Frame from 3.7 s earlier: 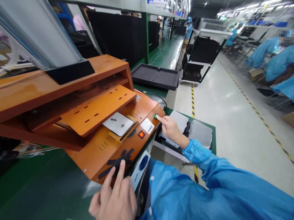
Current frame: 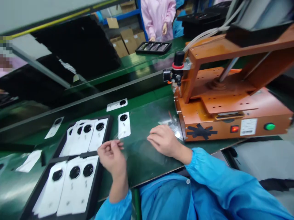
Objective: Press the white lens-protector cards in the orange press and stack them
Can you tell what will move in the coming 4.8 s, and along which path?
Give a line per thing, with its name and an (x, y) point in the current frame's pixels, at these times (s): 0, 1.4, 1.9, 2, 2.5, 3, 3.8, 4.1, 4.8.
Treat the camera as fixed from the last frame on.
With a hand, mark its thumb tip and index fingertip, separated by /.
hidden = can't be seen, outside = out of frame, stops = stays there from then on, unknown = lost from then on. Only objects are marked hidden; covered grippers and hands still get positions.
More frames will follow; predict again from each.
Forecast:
white card with black lens ring: (117, 105) (117, 105) (117, 105) (133, 96) (133, 95) (155, 148) (151, 147) (152, 147) (154, 148)
clear plastic backing sheet: (119, 142) (121, 213) hidden hidden hidden hidden hidden hidden hidden
left hand: (114, 142)/(112, 143) (133, 219)/(129, 213) (127, 120)/(126, 121) (128, 102)/(125, 102) (129, 92)/(124, 96) (150, 158)/(148, 150) (160, 168)/(155, 155) stops
right hand: (151, 137)/(150, 138) (159, 137)/(160, 138) (159, 139)/(159, 140) (159, 140)/(158, 140) (159, 136)/(159, 136) (158, 129)/(159, 131) (150, 138)/(150, 141) (151, 136)/(151, 139) (152, 136)/(152, 136)

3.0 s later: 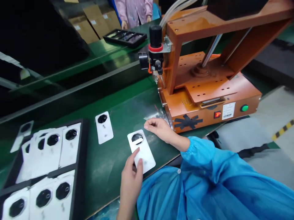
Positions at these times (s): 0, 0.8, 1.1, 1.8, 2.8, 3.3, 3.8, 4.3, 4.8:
white card with black lens ring: hidden hidden hidden hidden (211, 98) (212, 115) (198, 160) (201, 139) (213, 162)
white card with black lens ring: (141, 150) (143, 150) (143, 149) (143, 149) (231, 145) (227, 96) (209, 94) (215, 98) (215, 98)
left hand: (139, 159)/(136, 150) (152, 165)/(144, 154) (152, 166)/(144, 154) (151, 165)/(144, 154) (208, 104)/(199, 101) (206, 119)/(202, 118) (184, 161)/(188, 165) (187, 144)/(188, 144) unknown
right hand: (144, 127)/(145, 128) (137, 137)/(137, 141) (138, 135)/(139, 137) (139, 135)/(139, 135) (251, 165)/(238, 158) (231, 102)/(218, 97) (216, 101)/(203, 96) (250, 125)/(245, 114) (213, 172)/(206, 157)

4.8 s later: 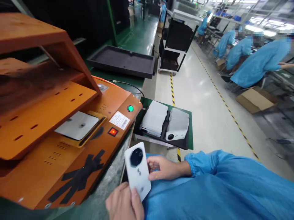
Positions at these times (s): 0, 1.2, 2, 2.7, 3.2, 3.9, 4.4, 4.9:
white card with black lens ring: (138, 171) (165, 146) hidden hidden hidden hidden hidden hidden
right hand: (147, 175)/(140, 163) outside outside outside outside outside outside outside

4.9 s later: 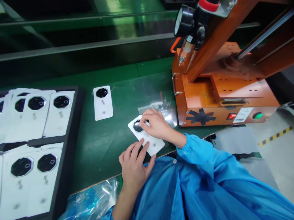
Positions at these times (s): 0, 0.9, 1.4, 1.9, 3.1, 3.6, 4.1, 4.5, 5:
white card with black lens ring: (232, 103) (232, 103) (232, 103) (232, 103) (232, 103) (232, 103) (238, 95) (235, 109) (207, 154)
white card with black lens ring: (146, 136) (148, 137) (144, 132) (152, 131) outside outside outside (276, 105) (234, 90)
left hand: (152, 154)/(149, 143) (159, 157)/(152, 144) (161, 151)/(153, 139) (126, 143)/(130, 134) (222, 107)/(211, 109) (223, 108)/(211, 110) (254, 96)/(234, 91) (237, 111)/(225, 113) (190, 150)/(192, 157)

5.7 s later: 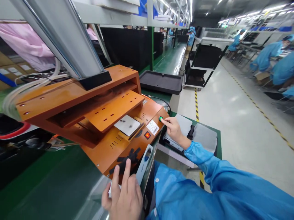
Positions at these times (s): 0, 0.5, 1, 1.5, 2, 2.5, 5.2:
white card with black lens ring: (145, 165) (167, 170) (199, 156) (188, 159) stops
left hand: (135, 180)/(136, 177) (157, 196)/(156, 182) unknown
right hand: (167, 123)/(160, 120) (168, 171)/(166, 164) (201, 158)/(203, 155) (170, 176)/(174, 175) (81, 217)/(76, 219) outside (120, 215)/outside

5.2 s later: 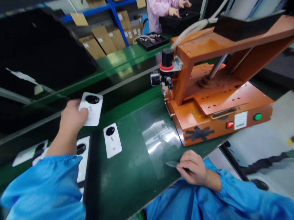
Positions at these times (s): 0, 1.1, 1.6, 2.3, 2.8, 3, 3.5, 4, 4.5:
white card with black lens ring: (219, 112) (219, 112) (219, 112) (219, 112) (219, 112) (219, 112) (219, 112) (219, 112) (219, 101)
white card with black lens ring: hidden (153, 169) (152, 167) (153, 166) (154, 166) (154, 167) (162, 166) (243, 168) (280, 129)
small clear protective film: (172, 164) (146, 156) (145, 156) (145, 156) (146, 156) (146, 157) hidden hidden hidden
right hand: (180, 167)/(179, 168) (147, 149)/(147, 152) (146, 152)/(147, 155) (147, 151)/(148, 153) (147, 149)/(148, 152) (152, 152)/(147, 151) (177, 182)/(168, 178) (276, 197)/(266, 194) (284, 154)/(276, 147)

